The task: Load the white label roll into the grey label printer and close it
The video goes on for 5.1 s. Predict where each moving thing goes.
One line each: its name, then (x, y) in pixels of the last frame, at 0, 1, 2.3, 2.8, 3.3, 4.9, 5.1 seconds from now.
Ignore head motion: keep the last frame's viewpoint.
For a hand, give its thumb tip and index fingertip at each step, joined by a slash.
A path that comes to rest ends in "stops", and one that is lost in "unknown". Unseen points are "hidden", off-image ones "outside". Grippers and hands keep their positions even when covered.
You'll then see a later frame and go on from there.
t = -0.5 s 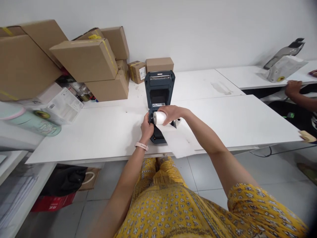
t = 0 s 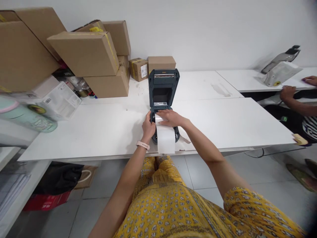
grey label printer: (163, 110) (163, 113) (164, 114) (165, 119) (164, 121) stops
left hand: (153, 123)/(151, 110) (153, 123)/(151, 112) (160, 130)/(152, 121) (164, 138)/(152, 128) unknown
right hand: (160, 123)/(156, 115) (160, 141)/(157, 132) (181, 70)/(174, 66) (180, 111)/(171, 99) (176, 137)/(167, 128) (177, 133)/(167, 129) (169, 130)/(164, 126)

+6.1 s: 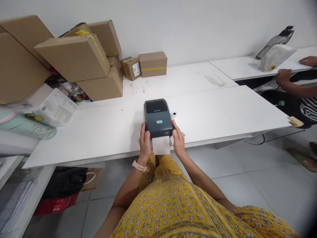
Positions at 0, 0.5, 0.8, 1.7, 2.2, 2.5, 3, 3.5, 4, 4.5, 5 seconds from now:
grey label printer: (158, 118) (158, 111) (156, 107) stops
large white label roll: (157, 116) (157, 116) (157, 116) (156, 117) (193, 111) (190, 117) stops
small white paper roll: (174, 116) (174, 116) (174, 116) (174, 116) (174, 116) (174, 116) (174, 116) (177, 114) (156, 121) stops
left hand: (147, 130)/(145, 123) (139, 103)/(135, 95) (150, 115)/(142, 106) (148, 121)/(143, 109) (148, 121)/(142, 109) (148, 121)/(143, 110) (147, 121)/(144, 110) (148, 121)/(145, 110) (148, 120)/(144, 111) (149, 119)/(145, 110) (150, 119)/(145, 109)
right hand: (174, 130)/(171, 121) (167, 94)/(167, 80) (159, 69)/(161, 60) (155, 122)/(148, 112) (191, 116)/(186, 97) (190, 119)/(189, 106) (183, 118)/(183, 107) (176, 111)/(174, 105) (154, 122)/(149, 119) stops

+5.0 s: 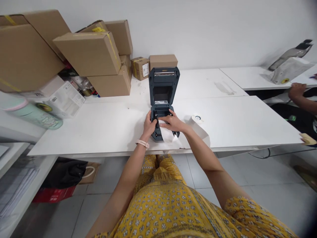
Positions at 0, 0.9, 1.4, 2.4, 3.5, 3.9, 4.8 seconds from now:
grey label printer: (163, 110) (163, 109) (163, 109) (163, 110) (164, 120) stops
left hand: (156, 120)/(152, 109) (157, 120)/(151, 110) (157, 120)/(151, 110) (163, 129)/(152, 119) (162, 137)/(150, 127) (159, 128)/(154, 121) unknown
right hand: (160, 124)/(157, 120) (159, 128)/(159, 120) (158, 130)/(159, 124) (175, 126)/(168, 123) (178, 137)/(170, 128) (180, 134)/(169, 130) (181, 133)/(171, 130)

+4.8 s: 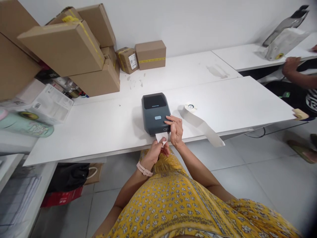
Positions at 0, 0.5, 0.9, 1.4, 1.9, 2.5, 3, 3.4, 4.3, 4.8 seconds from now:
grey label printer: (156, 114) (155, 113) (156, 113) (154, 106) (154, 104) (154, 102) (154, 104) (154, 103) stops
large white label roll: (189, 111) (189, 111) (189, 111) (189, 111) (189, 111) (189, 111) (189, 111) (189, 111) (166, 109) (155, 108)
small white paper roll: (156, 116) (156, 116) (156, 116) (156, 116) (156, 116) (156, 115) (183, 117) (176, 116) stops
right hand: (173, 125)/(163, 123) (159, 119)/(157, 121) (171, 122)/(168, 110) (163, 70)/(164, 55) (156, 86)/(151, 82) (156, 116)/(149, 115) (182, 120)/(181, 110) (175, 121)/(177, 111) unknown

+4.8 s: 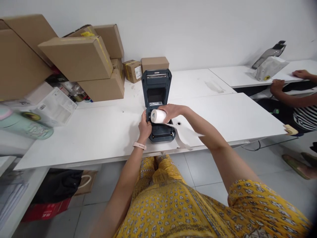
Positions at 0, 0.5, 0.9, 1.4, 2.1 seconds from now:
right hand: (164, 123)/(158, 114) (163, 126)/(158, 117) (161, 126)/(156, 117) (157, 133)/(153, 128) (155, 139)/(153, 129)

